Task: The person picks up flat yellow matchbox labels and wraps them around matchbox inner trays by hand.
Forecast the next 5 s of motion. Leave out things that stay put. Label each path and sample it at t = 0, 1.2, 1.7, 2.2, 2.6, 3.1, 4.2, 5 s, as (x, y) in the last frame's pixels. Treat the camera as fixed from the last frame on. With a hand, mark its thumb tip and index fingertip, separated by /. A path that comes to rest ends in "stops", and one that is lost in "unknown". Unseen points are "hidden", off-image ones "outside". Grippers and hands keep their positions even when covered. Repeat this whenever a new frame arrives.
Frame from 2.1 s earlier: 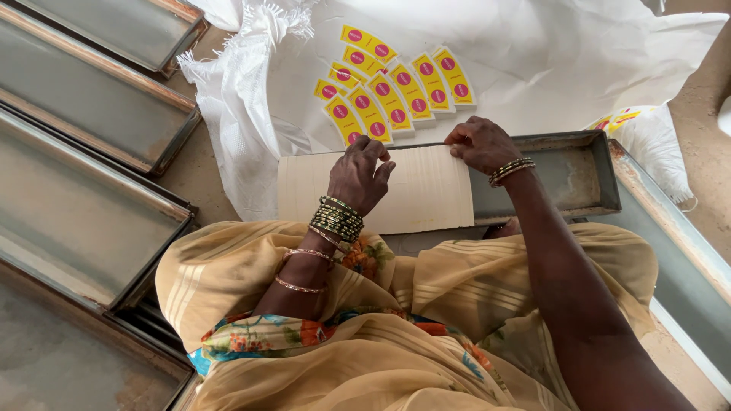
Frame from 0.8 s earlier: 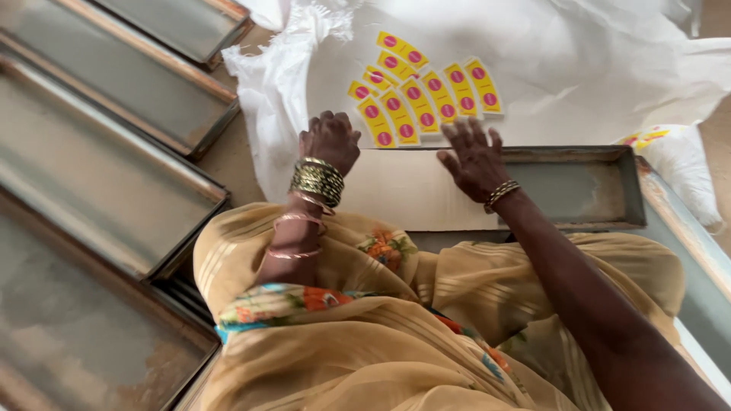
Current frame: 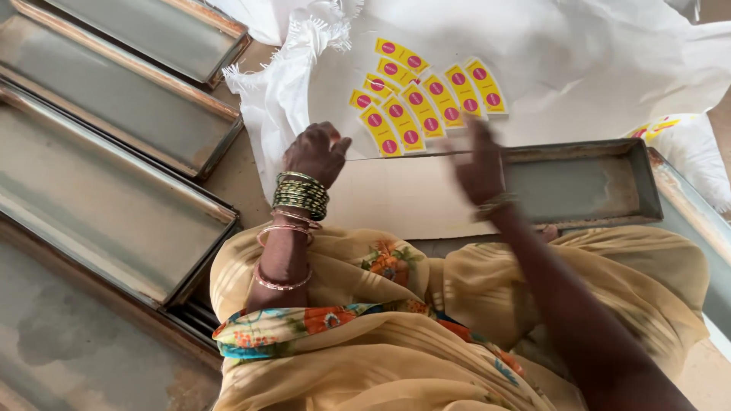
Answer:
stack of yellow labels: (382, 132) (382, 132) (372, 118) (391, 80) (366, 149) (368, 189) (391, 193) (427, 192)
left hand: (347, 140)/(335, 142) (358, 114)/(346, 99) (386, 104)/(381, 113) (389, 84)/(382, 83) (369, 138)/(365, 127) (382, 183)/(378, 180) (388, 159)/(387, 152) (402, 186)/(402, 179)
right hand: (445, 143)/(466, 115) (397, 94)/(403, 68) (394, 95)/(402, 70) (407, 121)/(408, 77) (432, 63)/(398, 82) (384, 202)/(388, 189) (403, 199)/(405, 173) (431, 186)/(437, 166)

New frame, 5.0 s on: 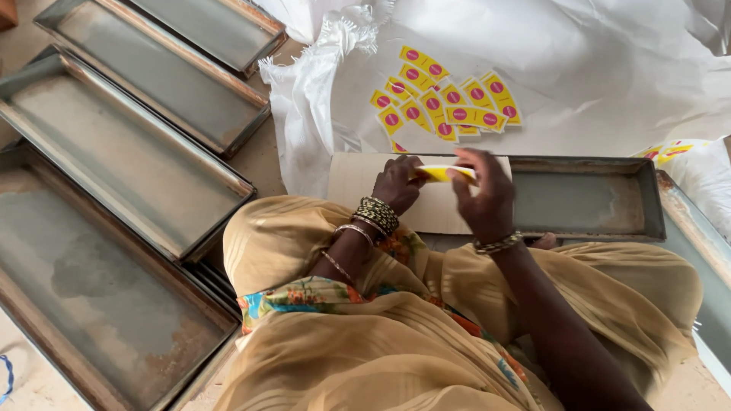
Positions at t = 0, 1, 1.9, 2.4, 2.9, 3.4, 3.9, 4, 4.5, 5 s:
stack of yellow labels: (445, 174) (464, 168) hidden hidden hidden hidden hidden hidden hidden hidden
stack of yellow labels: (475, 116) (475, 116) (475, 116) (475, 116) (465, 105) (521, 46) (519, 82) (528, 80) (557, 122) (504, 116)
thin stack of white-backed yellow labels: hidden hidden hidden hidden (429, 143) (424, 106) (438, 117) (445, 103) (447, 110) (480, 146)
left hand: (423, 177)/(423, 170) (457, 166)/(455, 159) (423, 164)/(418, 164) (412, 161)/(421, 128) (411, 150)/(411, 131) (415, 118)/(417, 116) (429, 128)/(426, 128) (427, 118)/(429, 114) (423, 114)/(423, 105) (454, 148)/(465, 147)
right hand: (450, 171)/(457, 152) (473, 172)/(477, 165) (516, 176)/(523, 174) (475, 137)/(484, 101) (466, 128)/(482, 101) (524, 62)/(519, 70) (529, 96)/(554, 56) (544, 97)/(566, 67) (571, 128)/(577, 112) (524, 124)/(499, 124)

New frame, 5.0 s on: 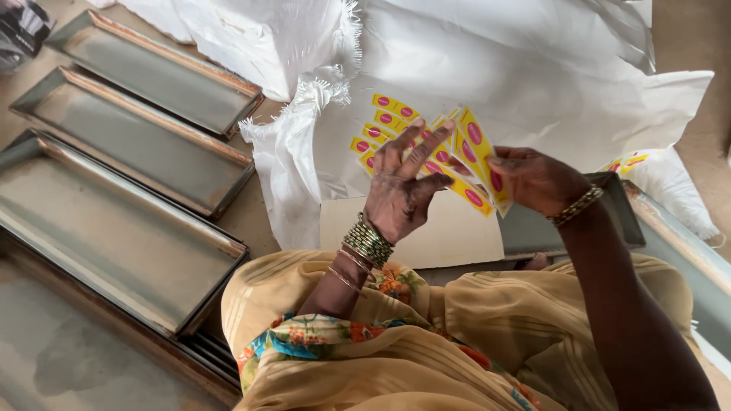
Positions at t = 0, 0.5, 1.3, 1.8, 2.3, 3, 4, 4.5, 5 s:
stack of yellow labels: (477, 158) (452, 162) (440, 183) (428, 189) (441, 185) (431, 184) (448, 197) (505, 185) hidden
left hand: (435, 189)/(445, 188) (387, 135)/(366, 108) (411, 196)/(404, 176) (400, 206)/(408, 186) (438, 185)/(432, 180) (418, 187)/(406, 184) (435, 191)/(435, 184) (426, 189)/(419, 165) (410, 189)/(405, 174)
right hand: (495, 161)/(473, 162) (468, 164)/(464, 159) (441, 181)/(450, 167) (433, 199)/(436, 188) (431, 197)/(434, 189) (448, 193)/(450, 181) (444, 206)/(449, 197) (510, 178)/(513, 186) (483, 203)/(484, 206)

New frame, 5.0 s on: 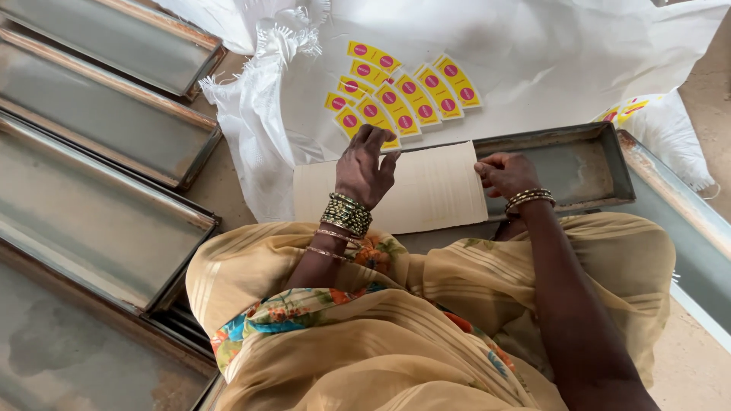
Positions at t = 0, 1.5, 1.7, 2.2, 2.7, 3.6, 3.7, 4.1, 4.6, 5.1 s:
stack of yellow labels: (458, 81) (458, 81) (458, 81) (458, 81) (458, 81) (450, 99) (461, 90) (495, 84) (394, 144) (491, 96)
left hand: (395, 154)/(389, 137) (376, 142)/(365, 137) (374, 149)/(364, 141) (404, 118)/(399, 115) (422, 104)/(408, 74) (423, 104)/(408, 75) (422, 104)/(408, 75) (414, 95)/(399, 82) (377, 161)/(377, 155) (356, 150)/(368, 147)
right hand: (476, 165)/(478, 167) (465, 108)/(468, 98) (448, 97)/(456, 81) (436, 121)/(449, 88) (442, 117)/(459, 80) (437, 105)/(446, 98) (451, 94)/(459, 86) (481, 95)/(495, 91) (400, 149)/(404, 143) (487, 112)/(483, 106)

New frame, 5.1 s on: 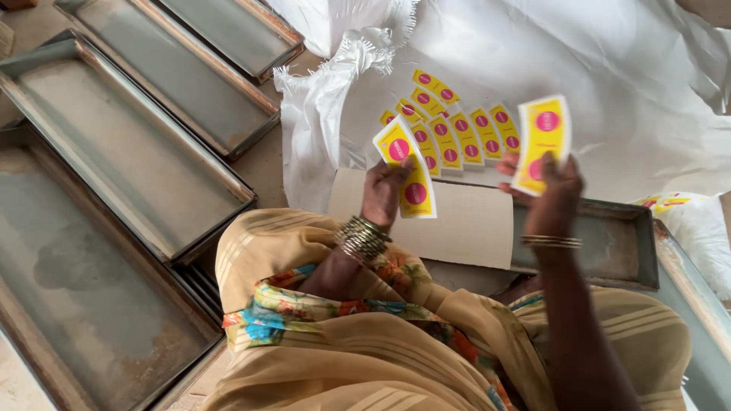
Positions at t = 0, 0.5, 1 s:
stack of yellow labels: (541, 145) (433, 167) (454, 181)
left hand: (407, 161)/(418, 162) (425, 173)/(435, 170) (449, 183)/(445, 171)
right hand: (539, 157)/(536, 151) (435, 188)/(435, 182) (453, 193)/(451, 185)

